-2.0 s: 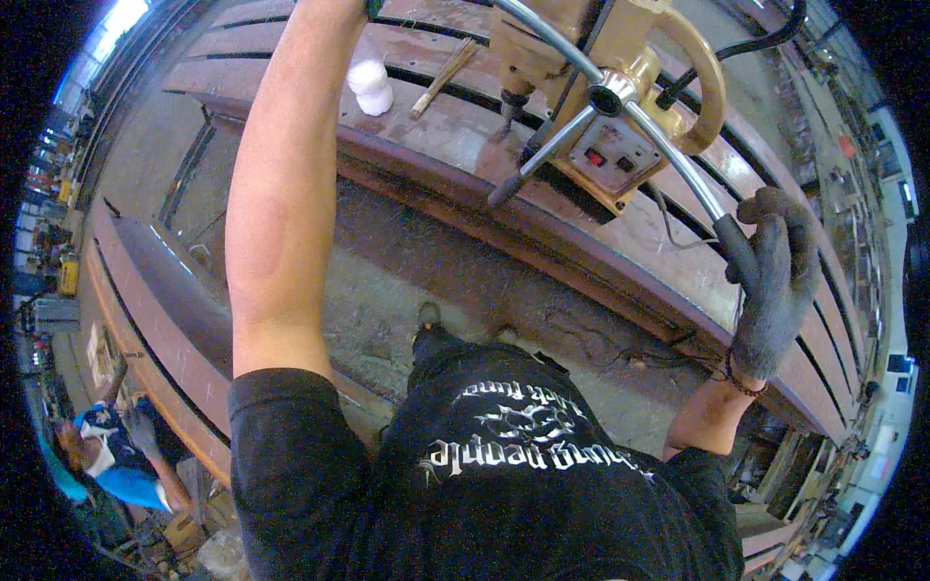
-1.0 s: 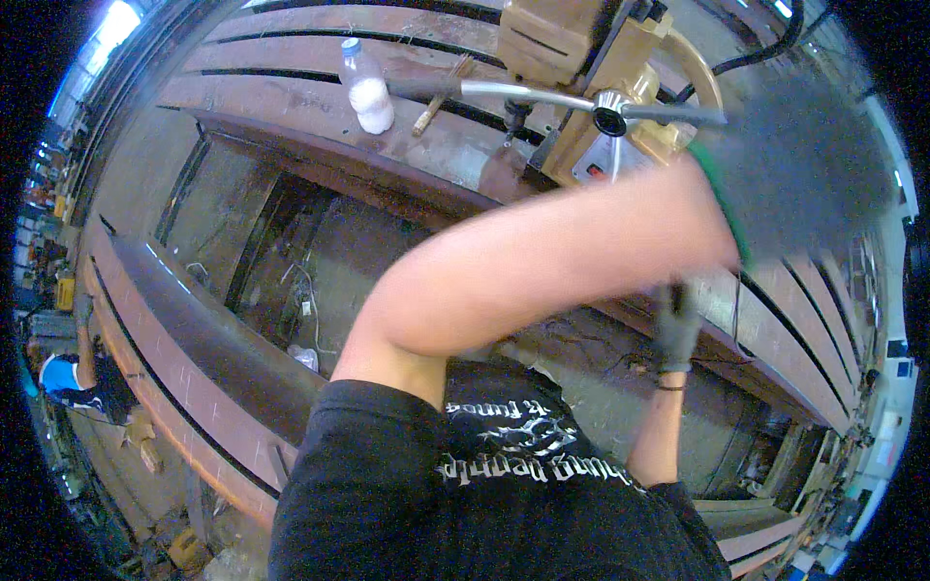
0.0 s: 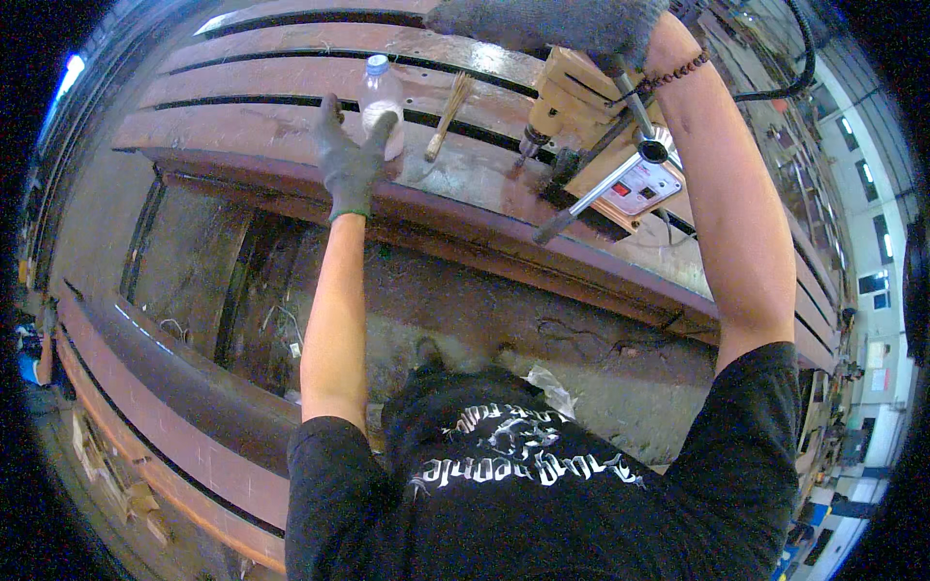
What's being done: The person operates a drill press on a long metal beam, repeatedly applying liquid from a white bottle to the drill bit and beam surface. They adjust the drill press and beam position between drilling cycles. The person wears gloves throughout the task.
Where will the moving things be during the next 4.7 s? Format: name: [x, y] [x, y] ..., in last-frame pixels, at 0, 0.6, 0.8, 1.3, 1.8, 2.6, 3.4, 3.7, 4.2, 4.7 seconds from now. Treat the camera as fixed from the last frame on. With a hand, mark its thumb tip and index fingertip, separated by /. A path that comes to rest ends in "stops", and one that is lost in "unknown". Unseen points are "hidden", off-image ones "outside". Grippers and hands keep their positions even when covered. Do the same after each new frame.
plastic bottle of white liquid: [382, 107] [380, 106] [420, 158] [512, 271] [509, 277] [516, 274] stops
three-spoke drill feed handle: [652, 150] [653, 145] [660, 148] [662, 161] [648, 166] [657, 167] [650, 166] [660, 161] stops
left hand: [394, 117]/[337, 99] [414, 134]/[369, 119] [444, 171]/[410, 154] [526, 269]/[516, 269] [532, 272]/[512, 268] [528, 284]/[522, 272] stops
right hand: [437, 8]/[483, 6] [436, 19]/[476, 16] [444, 24]/[481, 24] [442, 14]/[486, 33] [436, 34]/[460, 21] [405, 36]/[439, 17] [408, 43]/[439, 24] [415, 46]/[443, 27] [406, 48]/[436, 27] [416, 50]/[441, 29]

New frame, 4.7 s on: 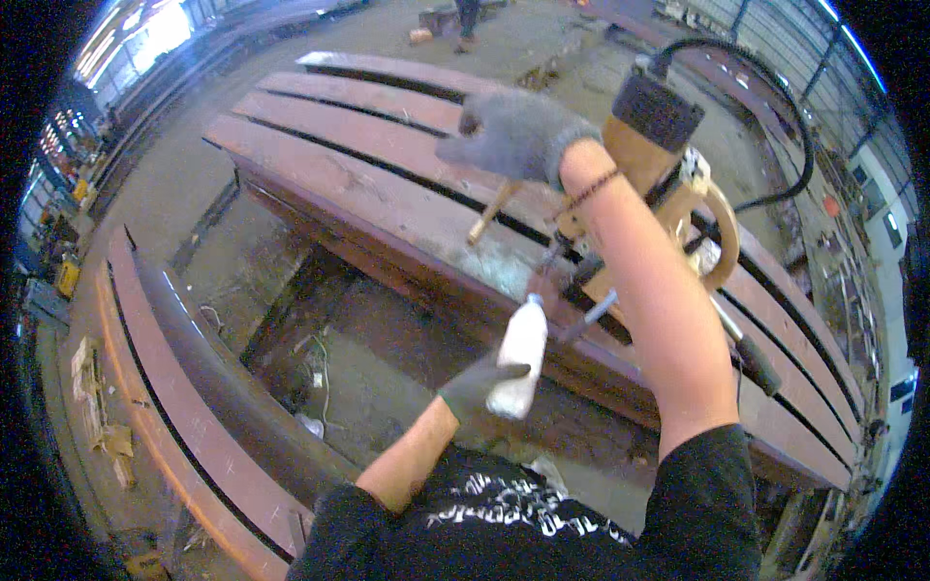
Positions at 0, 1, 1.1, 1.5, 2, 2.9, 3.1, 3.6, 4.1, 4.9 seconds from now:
plastic bottle of white liquid: [519, 357] [519, 365] [521, 368] [525, 368] [530, 370] [531, 370] [532, 370] [531, 370] [514, 384] [528, 367]
three-spoke drill feed handle: [651, 264] [667, 263] [672, 266] [652, 259] [649, 274] [645, 269] [646, 266] [647, 251] [614, 245] [641, 245]
left hand: [529, 366]/[532, 356] [530, 367]/[526, 352] [532, 370]/[528, 354] [535, 372]/[539, 369] [539, 375]/[542, 367] [541, 374]/[543, 366] [543, 374]/[544, 366] [545, 377]/[547, 368] [517, 377]/[523, 368] [534, 374]/[536, 365]
right hand: [445, 152]/[474, 132] [455, 125]/[487, 123] [455, 126]/[487, 125] [441, 127]/[473, 120] [442, 125]/[485, 128] [439, 128]/[480, 130] [438, 131]/[481, 130] [443, 135]/[456, 105] [426, 143]/[432, 137] [431, 145]/[448, 130]

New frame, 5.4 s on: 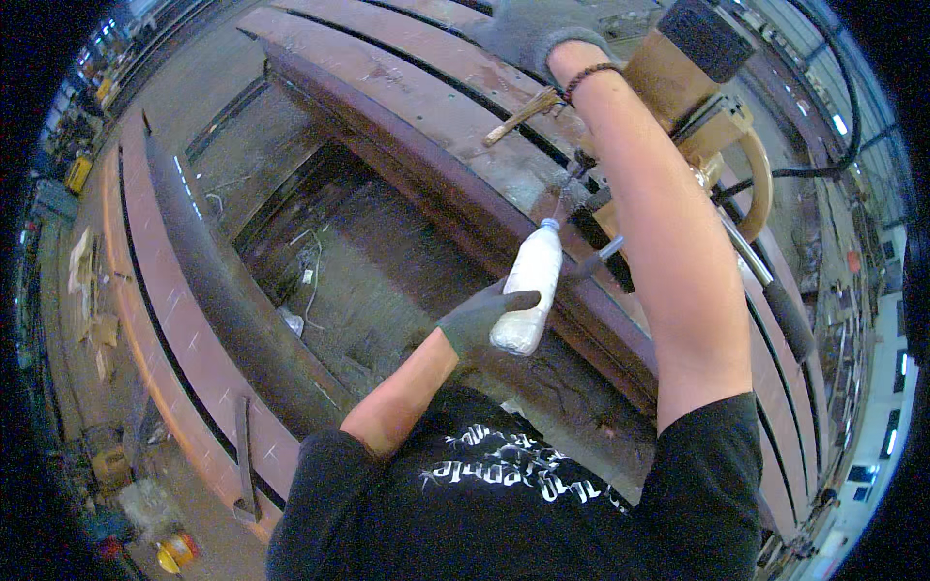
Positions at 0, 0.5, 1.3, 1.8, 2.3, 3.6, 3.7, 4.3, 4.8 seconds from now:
plastic bottle of white liquid: [529, 289] [532, 290] [531, 287] [529, 288] [525, 280] [518, 281] [518, 281] [519, 279] [509, 283]
left hand: [538, 294]/[541, 287] [543, 291]/[545, 279] [543, 288]/[545, 276] [540, 288]/[541, 278] [535, 284]/[540, 280] [518, 289]/[527, 285] [518, 289]/[527, 285] [516, 287]/[525, 285] [509, 285]/[519, 278]
right hand: [479, 13]/[507, 25] [476, 26]/[514, 25] [477, 34]/[515, 32] [474, 36]/[512, 39] [477, 35]/[518, 35] [485, 48]/[511, 52] [485, 48]/[509, 52] [484, 49]/[505, 51] [480, 55]/[494, 57]

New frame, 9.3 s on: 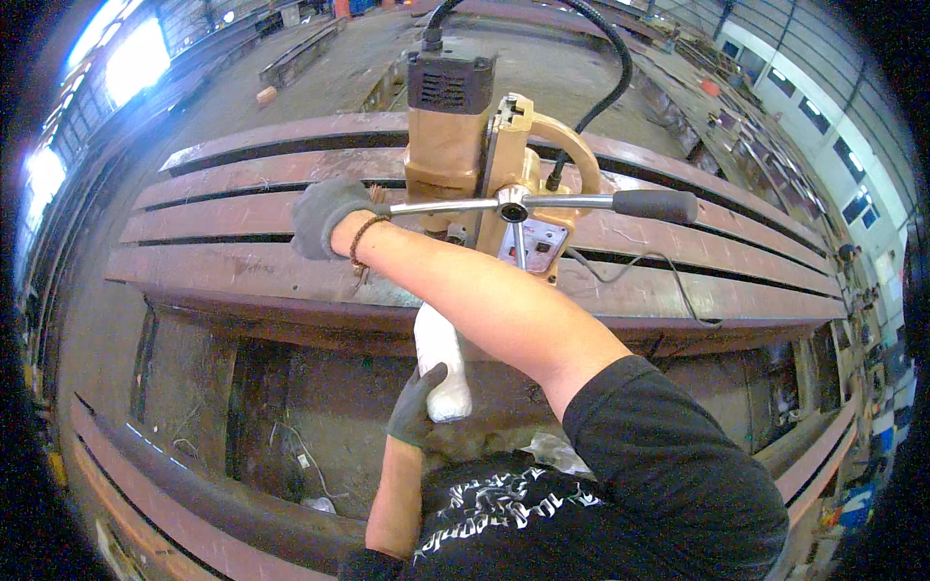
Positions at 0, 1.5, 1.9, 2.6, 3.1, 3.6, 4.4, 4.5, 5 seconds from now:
plastic bottle of white liquid: [440, 360] [442, 367] [441, 368] [348, 348] [276, 245] [296, 236] [294, 245] stops
small straw brush: hidden [364, 237] [364, 237] [364, 237] [364, 237] [364, 237] [353, 227] [366, 226] [419, 277]
left hand: [441, 368]/[445, 354] [457, 361]/[464, 351] [458, 361]/[462, 350] [391, 353]/[360, 330] [314, 251]/[283, 243] [322, 251]/[293, 239] [352, 251]/[343, 242] [361, 252]/[352, 246] [416, 302]/[409, 287]
right hand: [300, 237]/[312, 223] [295, 242]/[323, 208] [297, 244]/[329, 213] [604, 140]/[601, 112] [575, 290]/[578, 283] [521, 265]/[536, 254] [471, 266]/[481, 265] stops

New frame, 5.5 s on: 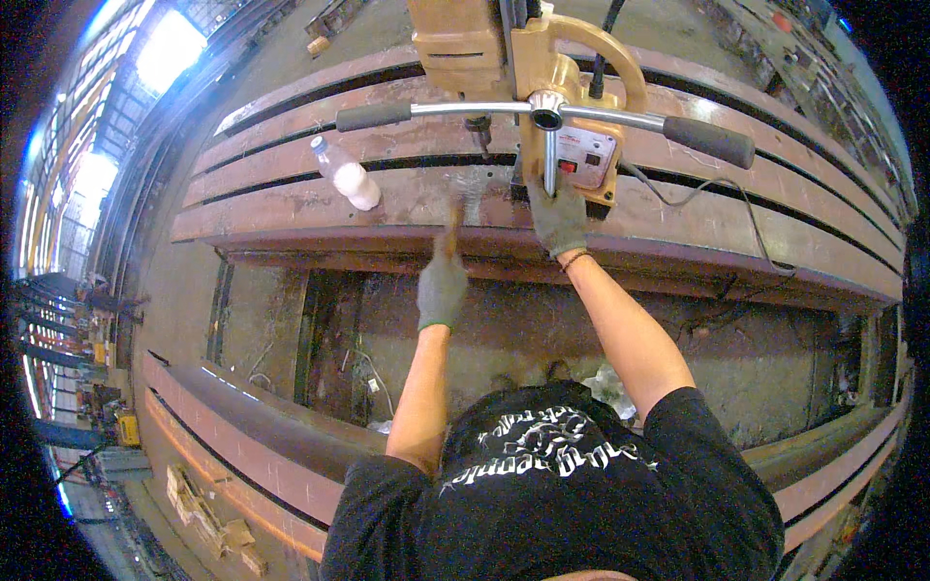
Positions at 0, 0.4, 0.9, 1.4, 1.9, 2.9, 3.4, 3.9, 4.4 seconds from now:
small straw brush: [452, 232] [430, 193] [423, 281] [401, 275] [410, 215] [410, 201] [414, 201] [407, 205] [407, 205]
three-spoke drill feed handle: [546, 116] [546, 116] [546, 116] [546, 116] [546, 116] [546, 116] [546, 116] [554, 118] [564, 128]
left hand: [458, 253]/[444, 232] [439, 216]/[431, 208] [434, 340]/[415, 305] [414, 309]/[397, 300] [429, 246]/[419, 234] [415, 234]/[408, 219] [411, 222]/[403, 219] [396, 347]/[386, 355] [287, 225]/[267, 227]
right hand: [529, 175]/[545, 181] [532, 176]/[545, 176] [537, 185]/[554, 179] [539, 187]/[555, 177] [538, 182]/[553, 176] [536, 186]/[548, 181] [554, 184]/[570, 180] [601, 200]/[615, 198] [627, 192]/[637, 175]

